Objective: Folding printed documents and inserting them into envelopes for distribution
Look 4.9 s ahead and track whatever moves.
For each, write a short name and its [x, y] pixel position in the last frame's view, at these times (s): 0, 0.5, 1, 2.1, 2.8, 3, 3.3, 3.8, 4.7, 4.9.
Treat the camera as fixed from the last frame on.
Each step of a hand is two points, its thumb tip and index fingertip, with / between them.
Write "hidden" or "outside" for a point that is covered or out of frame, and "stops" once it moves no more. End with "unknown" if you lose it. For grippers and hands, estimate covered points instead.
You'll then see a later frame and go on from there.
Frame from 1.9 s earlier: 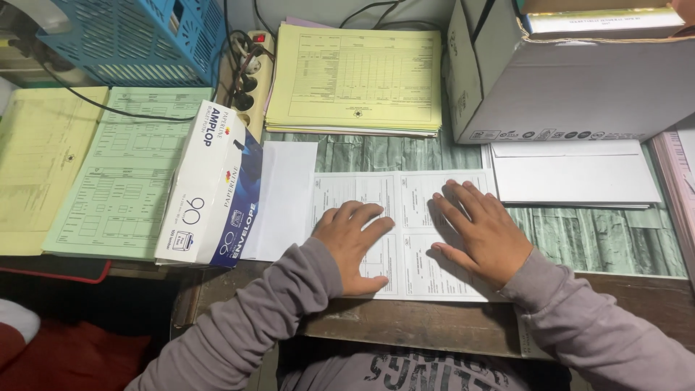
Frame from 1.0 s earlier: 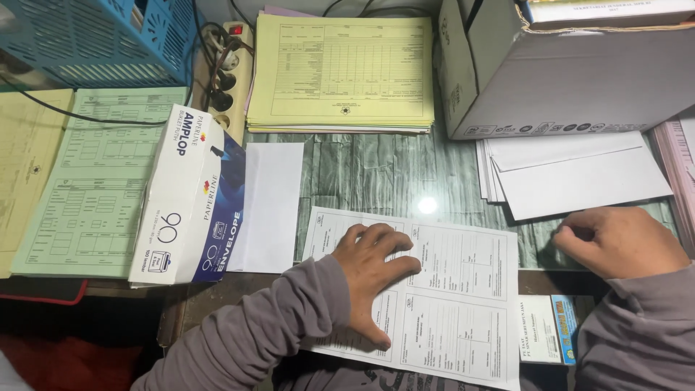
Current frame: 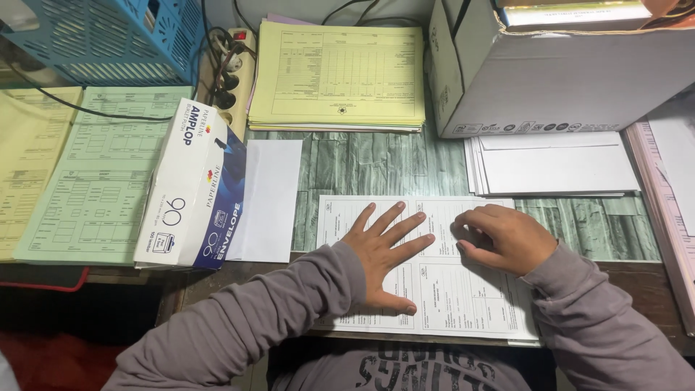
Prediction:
white printed form sheet: [424, 266] [413, 260] stops
white envelope: [557, 163] [552, 163] [502, 155] [409, 173] [400, 180] [404, 182] [415, 173] [408, 190] [388, 182] [380, 182]
creased white printed form sheet: hidden hidden hidden hidden [371, 179] [371, 180] [348, 172] [318, 173] [421, 209] [421, 207]
left hand: [417, 313]/[432, 238] [411, 270]/[420, 229] [384, 205]/[401, 192] [360, 181]/[376, 172] [379, 189]/[366, 190] [368, 177]/[361, 183] [329, 160]/[336, 163] [324, 170]/[351, 165] [361, 175]/[353, 150] [349, 172]/[336, 150]
right hand: [462, 244]/[458, 227] [560, 202]/[547, 164] [518, 173]/[520, 163] [444, 186]/[433, 165] [431, 197]/[424, 176] [436, 191]/[431, 171] [447, 183]/[435, 170] [458, 179]/[433, 172] [442, 196]/[435, 192] [438, 190]/[430, 187]

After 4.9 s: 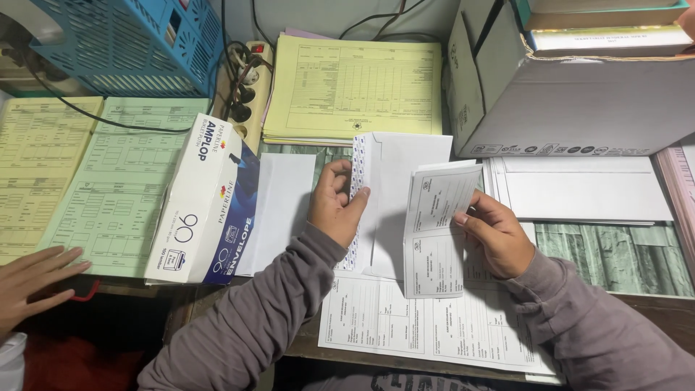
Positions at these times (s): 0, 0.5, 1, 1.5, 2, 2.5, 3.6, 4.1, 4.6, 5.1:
white envelope: [395, 204] [391, 218] [374, 203] [298, 195] [290, 207] [281, 215] stops
creased white printed form sheet: [438, 230] [437, 238] [440, 260] [440, 254] [433, 246] [429, 229] [426, 217] [445, 208] [431, 284] [429, 285]
left hand: [363, 190]/[351, 167] [397, 210]/[389, 199] [388, 242]/[351, 192] [316, 223]/[288, 193] [317, 216]/[298, 187] [401, 231]/[392, 200] [372, 184]/[365, 178] [349, 177]/[345, 160] [352, 264]/[329, 208] [413, 329]/[430, 282]
right hand: [456, 214]/[448, 210] [456, 222]/[448, 219] [453, 238]/[438, 235] [451, 228]/[431, 219] [449, 228]/[441, 225] [451, 220]/[456, 212] [483, 216]/[473, 194] [553, 186]/[550, 168] [528, 276]/[543, 245] [517, 284]/[516, 241]

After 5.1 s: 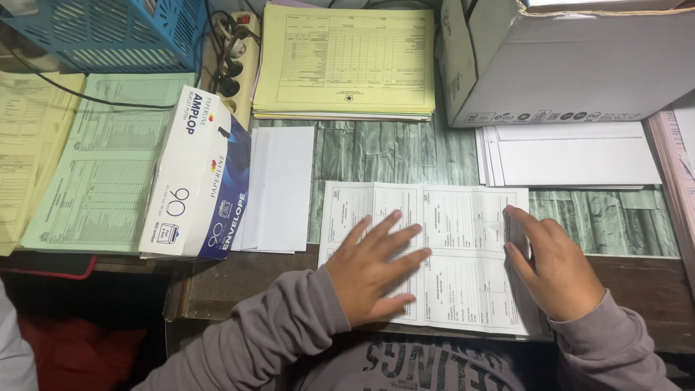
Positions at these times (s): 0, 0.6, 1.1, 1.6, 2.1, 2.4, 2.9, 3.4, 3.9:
left hand: [409, 294]/[425, 249] [418, 326]/[436, 269] [416, 323]/[434, 248] [397, 295]/[365, 206] [441, 298]/[429, 225] [443, 306]/[432, 227] [430, 278]/[428, 207] [400, 254]/[401, 198] [393, 245]/[387, 193]
right hand: [510, 250]/[509, 209] [445, 273]/[429, 222] [428, 277]/[422, 215] [462, 271]/[485, 206] [479, 258]/[507, 211] [444, 247]/[438, 200] [433, 253]/[429, 207] [449, 257]/[468, 198] [451, 258]/[474, 199]

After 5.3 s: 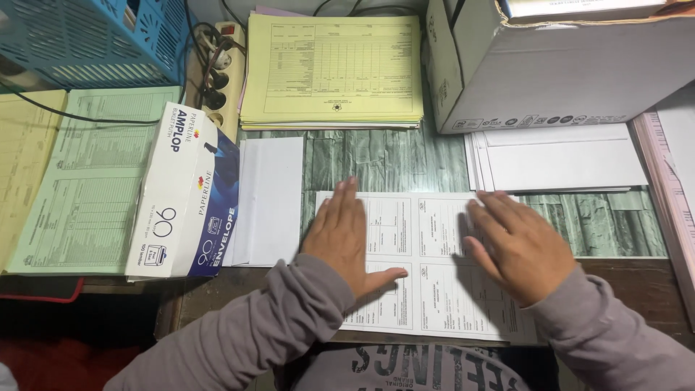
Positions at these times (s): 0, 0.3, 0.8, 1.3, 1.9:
left hand: [408, 274]/[363, 198] [422, 280]/[414, 201] [401, 280]/[384, 206] [421, 292]/[417, 215] [362, 309]/[342, 214]
right hand: [463, 247]/[468, 204] [418, 268]/[413, 207] [452, 279]/[453, 216] [417, 270]/[417, 211] [486, 267]/[494, 208]

